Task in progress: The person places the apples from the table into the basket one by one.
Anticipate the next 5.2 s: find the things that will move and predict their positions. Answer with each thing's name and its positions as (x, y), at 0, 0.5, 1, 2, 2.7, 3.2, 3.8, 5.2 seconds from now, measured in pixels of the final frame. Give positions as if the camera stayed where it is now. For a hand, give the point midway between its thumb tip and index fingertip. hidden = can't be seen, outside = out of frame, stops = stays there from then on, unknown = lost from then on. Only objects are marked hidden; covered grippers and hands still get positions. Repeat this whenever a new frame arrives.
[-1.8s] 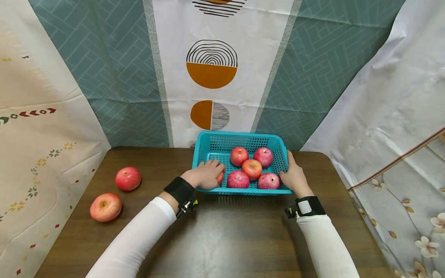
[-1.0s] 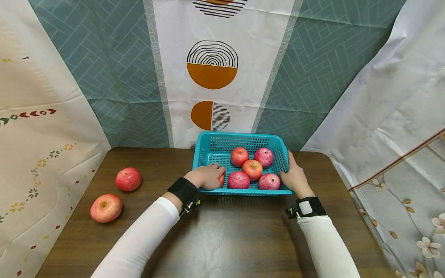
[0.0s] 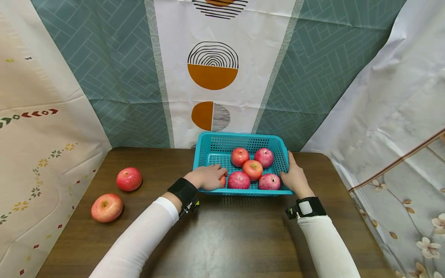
left hand: (223, 180) (224, 181) (224, 181) (227, 169) (194, 164) (159, 160) (143, 170) (138, 177)

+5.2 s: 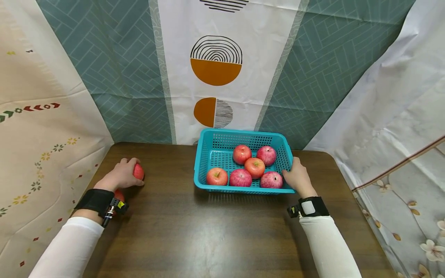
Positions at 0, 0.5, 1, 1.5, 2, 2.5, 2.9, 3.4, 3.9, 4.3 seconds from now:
small red apple: (133, 172) (134, 172) (134, 171) (135, 170) (146, 162) (158, 157) (172, 151) (192, 151) (214, 153) (222, 156)
left hand: (139, 173) (139, 173) (139, 172) (141, 170) (150, 162) (161, 155) (174, 149) (195, 150) (217, 152) (226, 155)

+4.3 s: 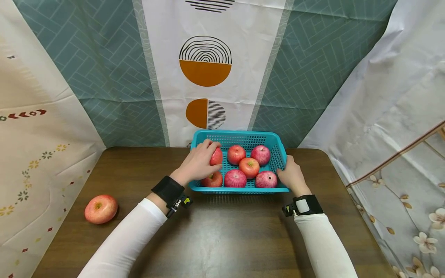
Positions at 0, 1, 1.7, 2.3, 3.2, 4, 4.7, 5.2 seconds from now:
small red apple: (213, 157) (218, 158) (224, 162) (225, 164) stops
left hand: (219, 156) (224, 158) (230, 159) (228, 161) (227, 162) (226, 161) (227, 158) (218, 152)

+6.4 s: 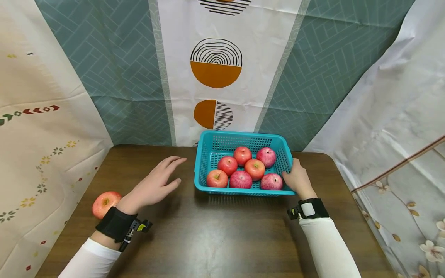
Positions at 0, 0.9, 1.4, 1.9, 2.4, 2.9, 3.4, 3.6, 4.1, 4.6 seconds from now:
red-yellow apple: (108, 205) (108, 205) (108, 205) (112, 204) (112, 204) (113, 203) (113, 204) (113, 203) (119, 199) (136, 187)
left hand: (180, 170) (134, 188) (124, 194) (125, 200) (123, 203) (122, 203) (122, 204) (122, 204) (129, 199) (145, 189)

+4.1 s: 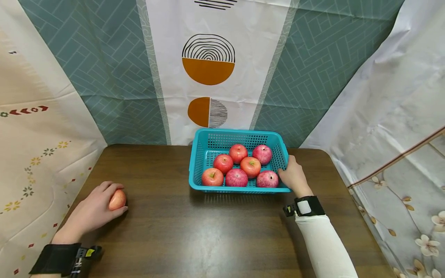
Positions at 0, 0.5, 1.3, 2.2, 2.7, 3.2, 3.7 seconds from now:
red-yellow apple: (113, 200) (130, 187) (175, 159) (200, 149) (207, 145) (211, 147) (213, 150)
left hand: (123, 200) (139, 189) (182, 160) (206, 151) (213, 149) (216, 150) (217, 152)

